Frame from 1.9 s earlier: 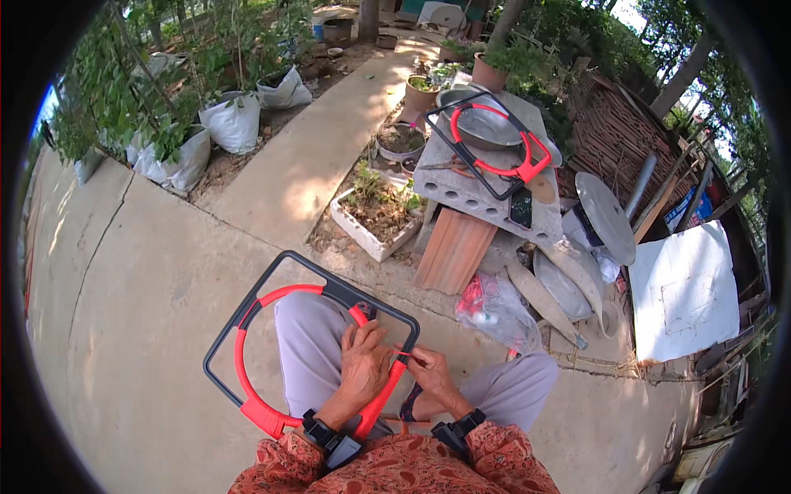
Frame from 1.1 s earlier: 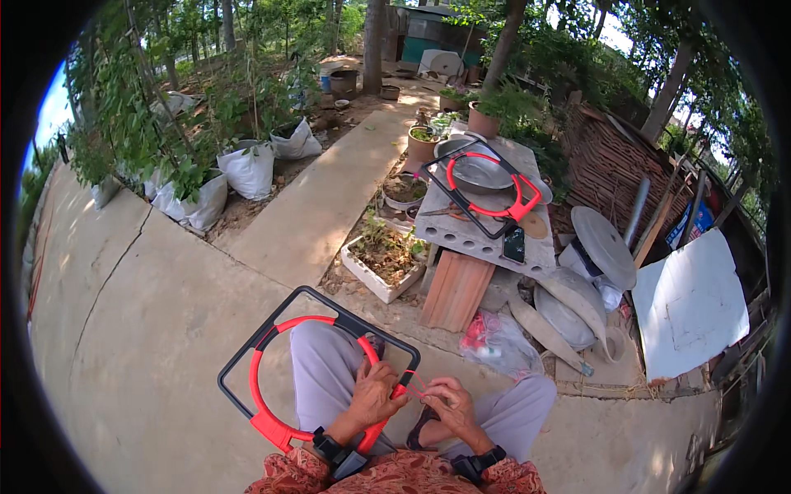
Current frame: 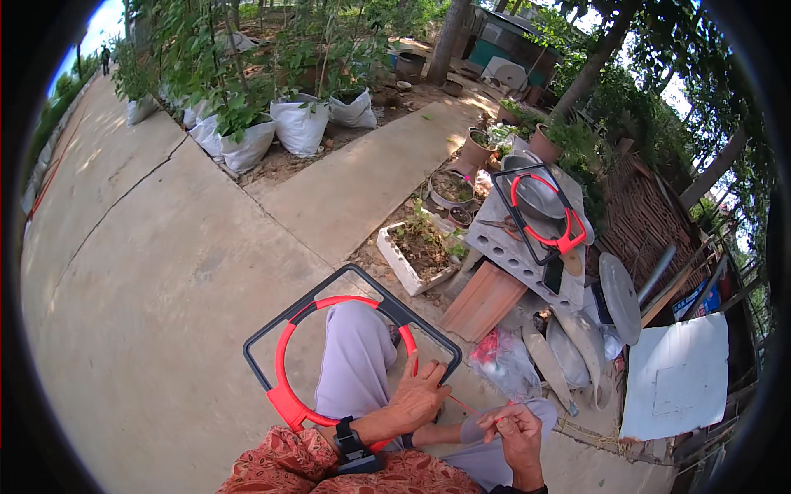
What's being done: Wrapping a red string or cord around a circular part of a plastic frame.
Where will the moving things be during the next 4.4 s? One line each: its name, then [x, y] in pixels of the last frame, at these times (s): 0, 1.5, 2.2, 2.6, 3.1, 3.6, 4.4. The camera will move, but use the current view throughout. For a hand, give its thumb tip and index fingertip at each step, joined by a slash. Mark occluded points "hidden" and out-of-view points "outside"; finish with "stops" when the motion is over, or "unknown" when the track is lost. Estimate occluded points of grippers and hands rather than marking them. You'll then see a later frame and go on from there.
black plastic frame with red-wrapped ring: [350, 361] [351, 355] [362, 358] [359, 365] [363, 368] [357, 370] [370, 374]
thin red cord: [470, 409] [433, 382] [470, 380] [449, 400] [438, 411] [435, 418] [438, 394]
left hand: [443, 398]/[442, 388] [425, 374]/[420, 371] [433, 394]/[435, 369] [426, 399]/[432, 371] [417, 399]/[423, 383] [412, 405]/[417, 394] [438, 380]/[448, 371]
right hand: [501, 420]/[496, 417] [436, 389]/[434, 381] [485, 396]/[479, 392] [482, 395]/[474, 398] [464, 407]/[457, 411] [461, 415]/[454, 418] [446, 385]/[445, 388]

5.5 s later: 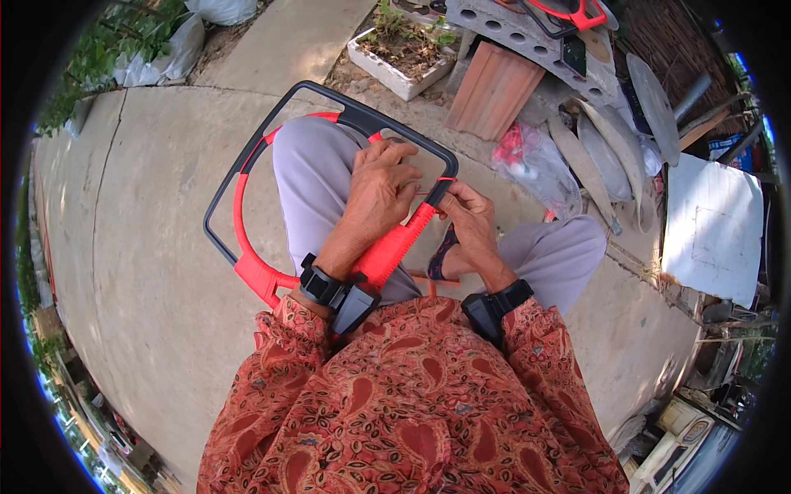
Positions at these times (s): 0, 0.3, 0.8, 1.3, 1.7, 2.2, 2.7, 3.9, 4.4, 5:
thin red cord: [445, 182] [446, 204] [457, 228] [448, 242] [469, 219] [443, 185] [435, 185] [451, 202] [459, 225] [461, 238]
left hand: [417, 186]/[418, 179] [430, 233]/[423, 201] [424, 226]/[424, 200] [420, 233]/[426, 194] [441, 216]/[441, 192] [428, 189]/[428, 184] [418, 188]/[419, 177] [429, 202]/[425, 195] [426, 235]/[435, 186] [424, 235]/[416, 211]
right hand: [441, 192]/[435, 189] [456, 223]/[457, 218] [475, 245]/[474, 238] [480, 244]/[474, 246] [493, 223]/[490, 219] [449, 197]/[446, 195] [438, 189]/[429, 180] [457, 214]/[459, 208] [493, 215]/[487, 215] [505, 226]/[497, 230]

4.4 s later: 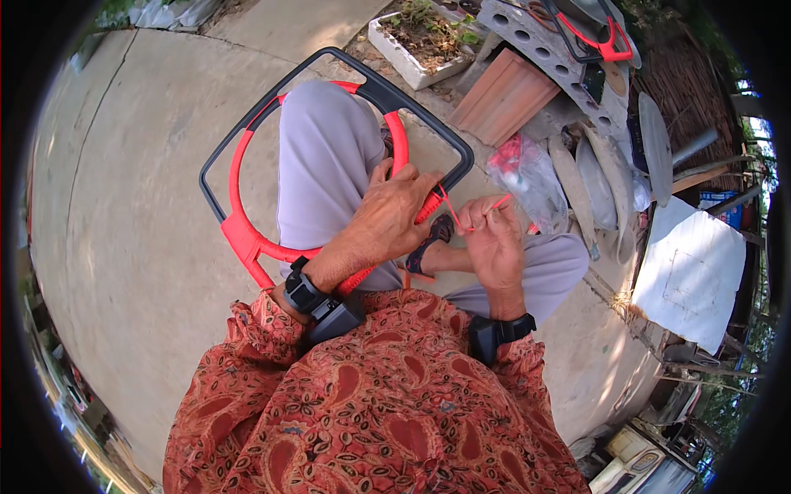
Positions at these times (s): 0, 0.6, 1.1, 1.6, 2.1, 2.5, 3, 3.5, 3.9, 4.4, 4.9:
black plastic frame with red-wrapped ring: [329, 173] [331, 174] [327, 175] [338, 180] [332, 163] [344, 175] [346, 171] [353, 172] [344, 166] [343, 176] [337, 181]
thin red cord: [457, 219] [457, 231] [443, 228] [442, 186] [484, 135] [482, 145] [487, 166] [485, 161] [503, 156] [475, 143] hidden
left hand: [421, 223]/[438, 177] [421, 223]/[418, 197] [423, 225]/[439, 180] [400, 241]/[416, 218] [460, 207]/[461, 184] [450, 197]/[456, 189] [445, 182]/[451, 183] [466, 184]/[473, 195] [466, 193]/[472, 199] [459, 192]/[468, 199] [455, 193]/[459, 206]
right hand: [492, 215]/[486, 215] [503, 228]/[493, 231] [469, 223]/[462, 223] [450, 183]/[440, 182] [498, 127]/[473, 131] [499, 145]/[481, 141] [514, 147]/[498, 137] [500, 149]/[491, 145] [536, 150]/[524, 158] [487, 136]/[468, 143] [463, 144]/[438, 160]

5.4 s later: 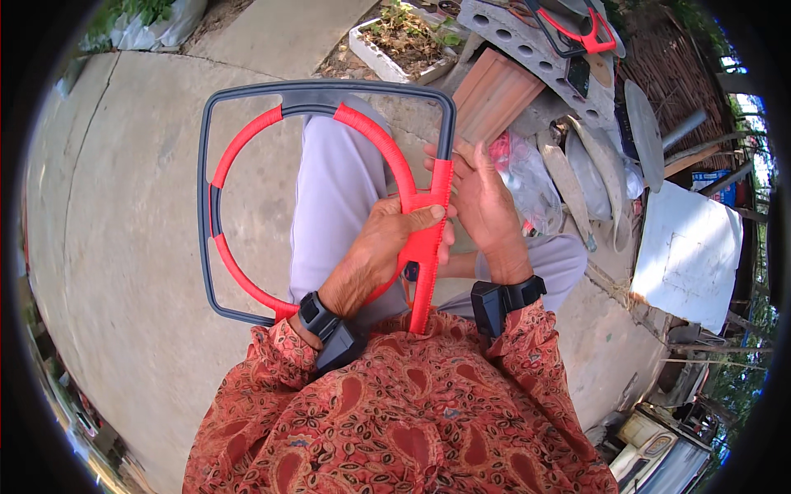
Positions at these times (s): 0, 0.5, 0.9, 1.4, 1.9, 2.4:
black plastic frame with red-wrapped ring: [321, 205] [326, 201] [329, 196] [337, 201] [347, 215] [341, 215]
left hand: [441, 208]/[450, 213] [441, 207]/[452, 214] [440, 208]/[451, 211] [452, 236]/[456, 226] [466, 254]/[470, 241] [437, 210]/[454, 210]
right hand: [479, 143]/[437, 148] [462, 147]/[442, 163] [470, 174]/[449, 180] [461, 204]/[456, 204] [482, 213]/[474, 216] [467, 177]/[457, 186]

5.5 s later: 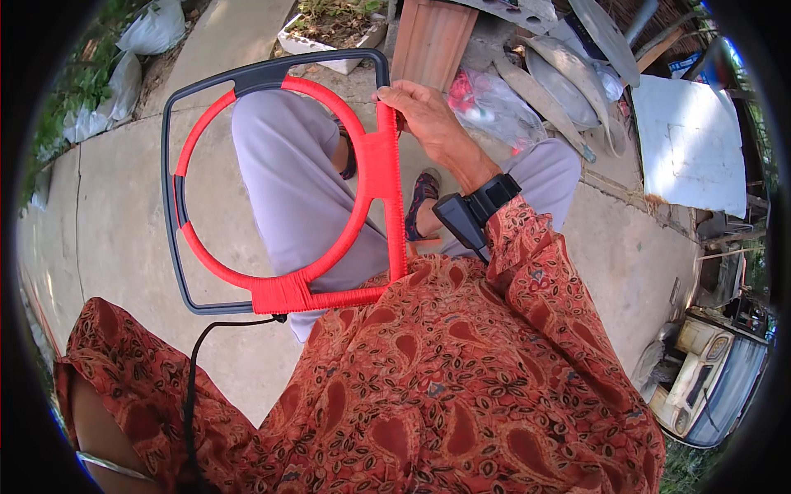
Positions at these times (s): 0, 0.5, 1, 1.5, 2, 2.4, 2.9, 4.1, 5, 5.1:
thin red cord: hidden hidden hidden hidden hidden hidden hidden [422, 185] [474, 180] [473, 182]
right hand: [382, 92]/[378, 109] [387, 90]/[382, 105] [380, 91]/[379, 107] [379, 92]/[375, 107] [382, 91]/[380, 109] [382, 96]/[377, 109] [385, 86]/[378, 102] [432, 190]/[427, 198] [522, 149]/[512, 147] [523, 149]/[512, 148]

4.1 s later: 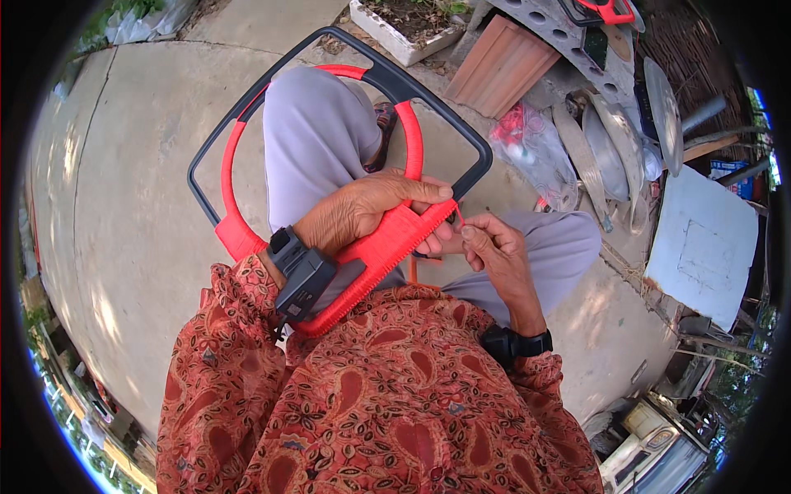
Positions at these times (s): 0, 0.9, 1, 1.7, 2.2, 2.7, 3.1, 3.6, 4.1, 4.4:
thin red cord: [459, 219] [509, 235] [508, 237] [472, 248] [468, 252] [471, 248] [473, 249] [472, 247] [469, 227] [450, 190]
left hand: [450, 189]/[450, 204] [453, 227]/[456, 234] [453, 225]/[456, 234] [437, 190]/[441, 216] [393, 171]/[418, 203] [409, 217]/[411, 222] [411, 221]/[411, 221] [419, 181]/[432, 197] [442, 202]/[444, 201] [446, 194]/[447, 187]
right hand: [466, 228]/[458, 231] [563, 226]/[554, 220] [563, 226]/[554, 221] [507, 220]/[497, 216] [477, 199]/[462, 192] [478, 197]/[464, 191] [481, 198]/[467, 192] [479, 198]/[468, 191] [476, 200]/[475, 200] [461, 190]/[463, 188]

